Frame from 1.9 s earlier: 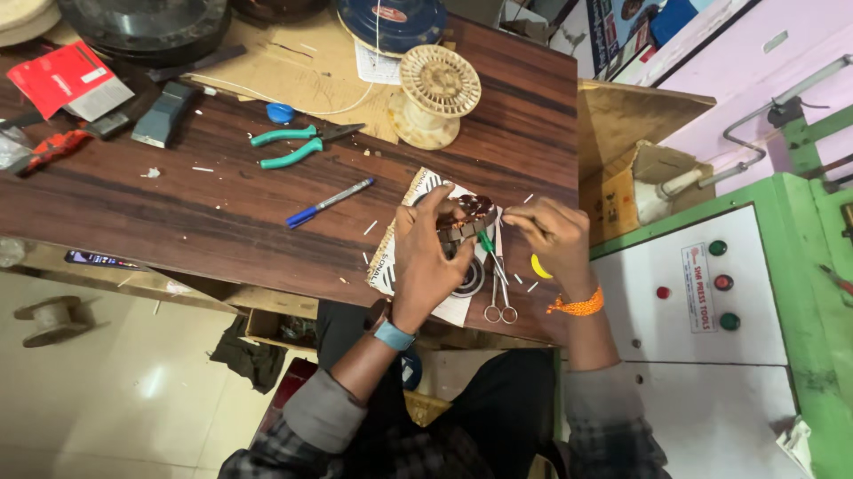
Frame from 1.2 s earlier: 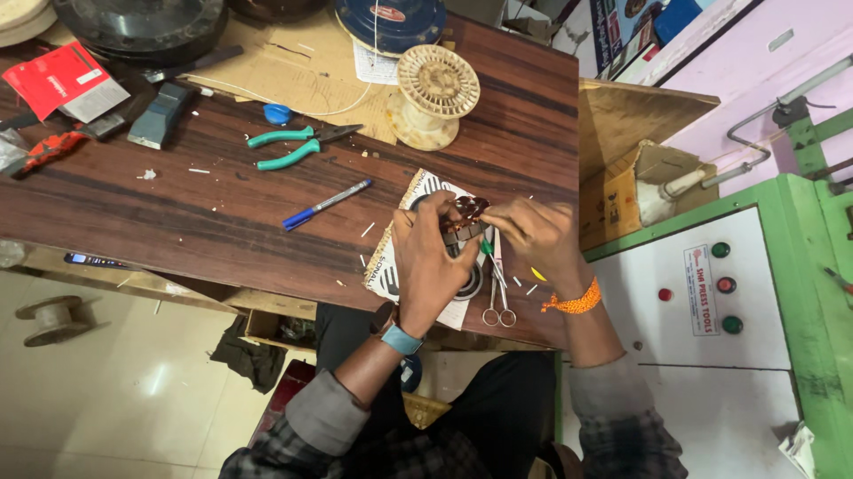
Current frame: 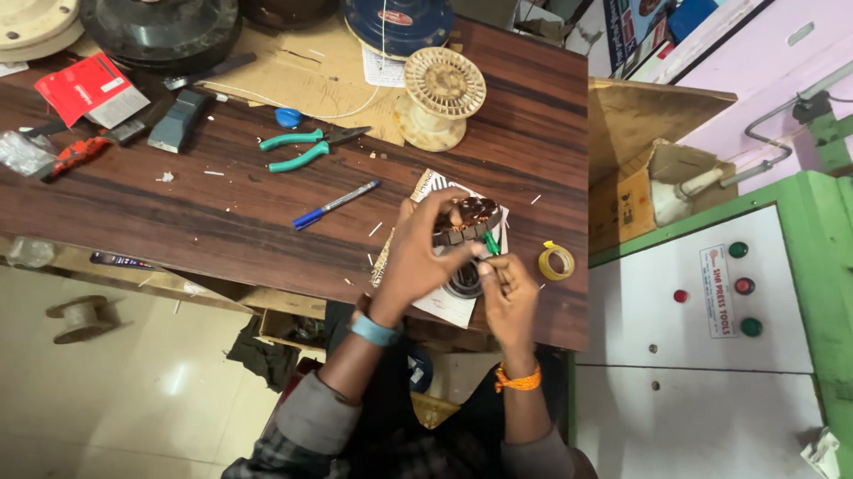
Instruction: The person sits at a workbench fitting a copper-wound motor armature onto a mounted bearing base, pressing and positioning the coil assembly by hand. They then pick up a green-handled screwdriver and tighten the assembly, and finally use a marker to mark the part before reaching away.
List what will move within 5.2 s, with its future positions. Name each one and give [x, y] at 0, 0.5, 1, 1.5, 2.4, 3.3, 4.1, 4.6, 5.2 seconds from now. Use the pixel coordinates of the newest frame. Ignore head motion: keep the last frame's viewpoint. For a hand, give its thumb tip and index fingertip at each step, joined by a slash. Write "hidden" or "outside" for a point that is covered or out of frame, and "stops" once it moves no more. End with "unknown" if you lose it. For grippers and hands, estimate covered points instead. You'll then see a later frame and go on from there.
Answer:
copper-wound motor armature: [467, 220] [520, 213] [455, 185] [444, 186] [396, 180] [401, 143] [382, 140] [377, 117] [389, 128]
left hand: [474, 247]/[461, 198] [524, 236]/[517, 211] [456, 190]/[426, 135] [435, 191]/[437, 175] [399, 201]/[393, 181] [393, 145]/[397, 131] [388, 161]/[376, 142] [386, 139]/[365, 117] [397, 149]/[380, 133]
right hand: [482, 266]/[483, 270] [555, 213]/[558, 206] [461, 167]/[467, 162] [441, 222]/[443, 226] [417, 170]/[422, 167] [414, 196]/[417, 201] [399, 122]/[405, 118] [420, 135]/[420, 133] [422, 159]/[422, 159]

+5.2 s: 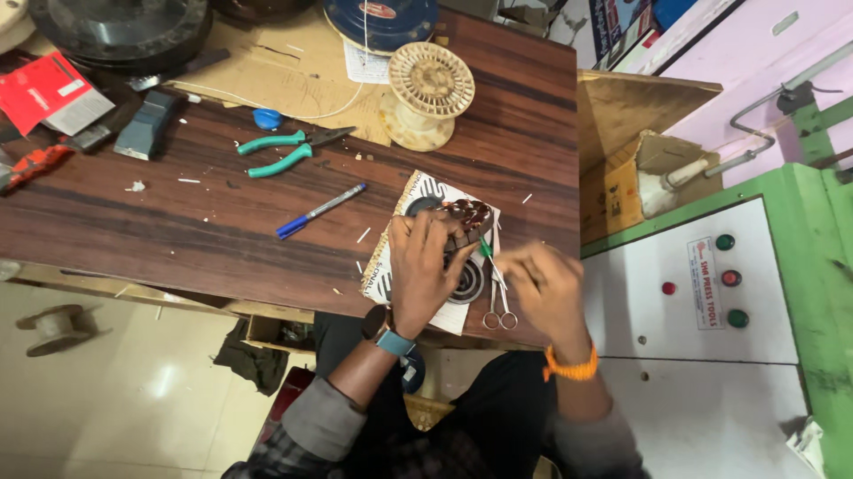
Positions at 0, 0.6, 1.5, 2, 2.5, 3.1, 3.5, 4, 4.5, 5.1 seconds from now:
copper-wound motor armature: [462, 220] [473, 244] [462, 235] [478, 247] [475, 252] [482, 249] [487, 255] [480, 261] [490, 270] [505, 287]
left hand: [473, 246]/[452, 228] [478, 270]/[463, 253] [473, 262]/[451, 247] [479, 273]/[466, 254] [482, 280]/[460, 264] [487, 279]/[470, 263] [484, 283]/[470, 270] [495, 287]/[466, 254] [472, 280]/[457, 234] [508, 313]/[501, 282]
right hand: [506, 256]/[506, 256] [542, 265]/[538, 266] [509, 260]/[505, 254] [536, 288]/[537, 289] [512, 229]/[515, 225] [541, 299]/[540, 290] [535, 256]/[537, 256] [487, 222]/[487, 222] [487, 299]/[491, 301] [548, 316]/[547, 313]

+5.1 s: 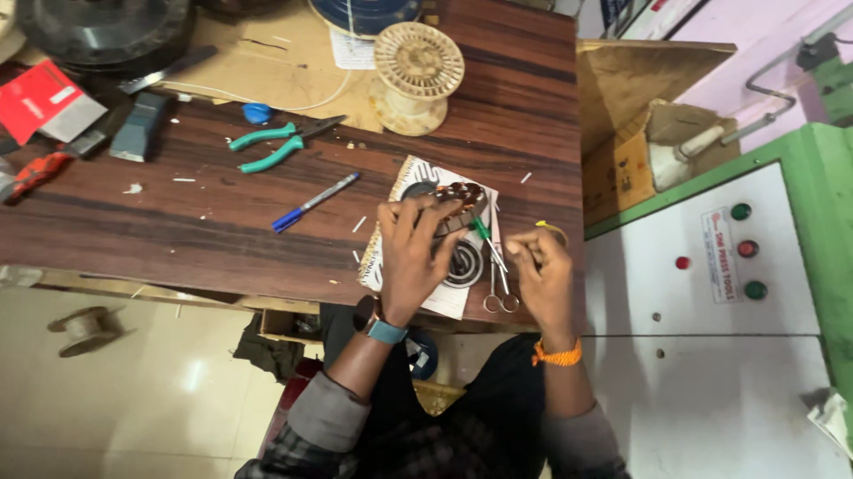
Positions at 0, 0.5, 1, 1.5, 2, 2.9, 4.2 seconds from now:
left hand: [464, 231]/[453, 201] [459, 230]/[450, 201] [462, 227]/[423, 172] [438, 216]/[414, 154] [470, 246]/[454, 197] [457, 232]/[448, 202] [472, 240]/[455, 189]
right hand: [511, 244]/[510, 241] [481, 188]/[487, 184] [455, 178]/[462, 174] [457, 227]/[461, 225] [479, 263]/[481, 266] [481, 201]/[490, 200] [508, 236]/[507, 235]

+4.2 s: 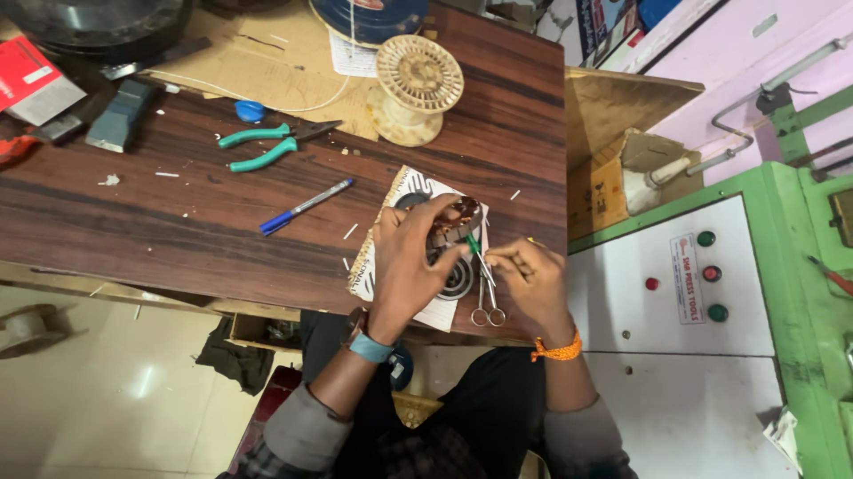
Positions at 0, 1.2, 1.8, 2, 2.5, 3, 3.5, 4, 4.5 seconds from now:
left hand: [465, 254]/[452, 204] [441, 227]/[407, 162] [471, 263]/[452, 213] [466, 252]/[453, 210] [464, 248]/[440, 235] [439, 231]/[400, 162] [460, 255]/[451, 213] [463, 252]/[460, 225] [464, 249]/[458, 221]
right hand: [496, 251]/[495, 250] [454, 236]/[461, 234] [478, 272]/[474, 270] [502, 258]/[496, 250] [467, 213]/[470, 207] [455, 227]/[462, 223] [461, 269]/[461, 271] [490, 233]/[490, 229] [481, 227]/[492, 224]

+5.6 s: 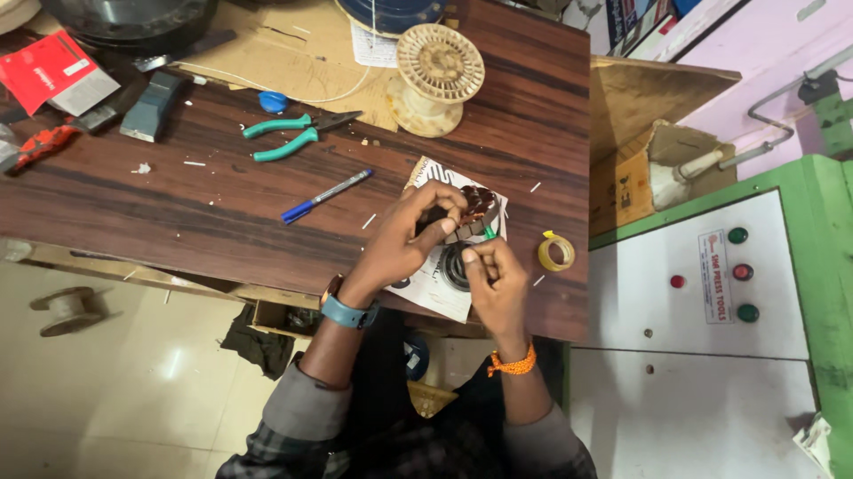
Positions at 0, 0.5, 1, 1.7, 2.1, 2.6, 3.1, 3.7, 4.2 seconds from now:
left hand: [452, 225]/[458, 203] [479, 256]/[474, 196] [471, 242]/[465, 218] [481, 241]/[460, 206] [474, 240]/[469, 210] [476, 240]/[470, 205] [479, 241]/[446, 171] [460, 223]/[465, 202] [490, 248]/[475, 209]
right hand: [465, 253]/[467, 259] [474, 256]/[479, 265] [470, 248]/[474, 252] [487, 269]/[480, 262] [523, 221]/[523, 215] [503, 207]/[511, 203] [479, 192]/[484, 186] [469, 252]/[472, 252] [514, 261]/[511, 258]

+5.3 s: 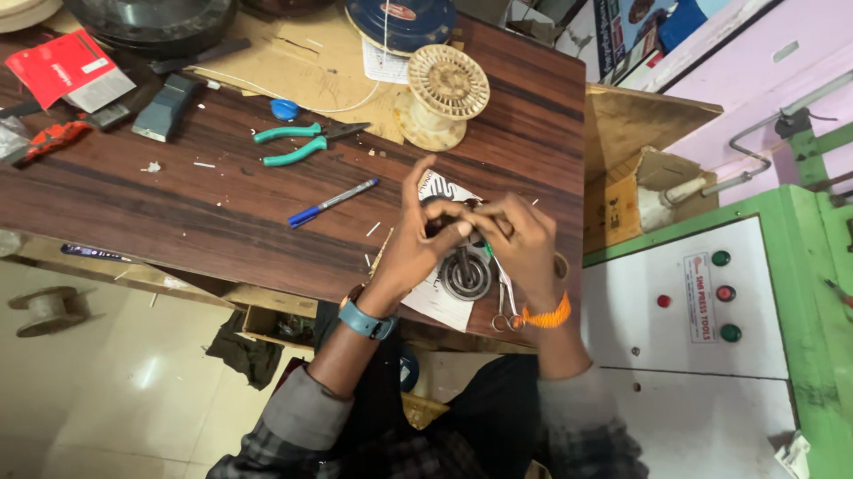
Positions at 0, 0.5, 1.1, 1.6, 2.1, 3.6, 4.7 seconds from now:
copper-wound motor armature: [462, 221] [478, 223] [479, 225] [473, 224] [463, 224] [478, 221] [465, 225]
left hand: [467, 225]/[431, 156] [470, 231]/[476, 211] [470, 251]/[487, 216] [471, 251]/[477, 219] [475, 237]/[434, 155] [480, 246]/[477, 218] [472, 222]/[433, 159]
right hand: [472, 214]/[481, 211] [477, 260]/[477, 264] [499, 264]/[493, 258] [500, 228]/[507, 227] [476, 194]/[480, 190] [518, 255]/[517, 249] [483, 205]/[492, 198]

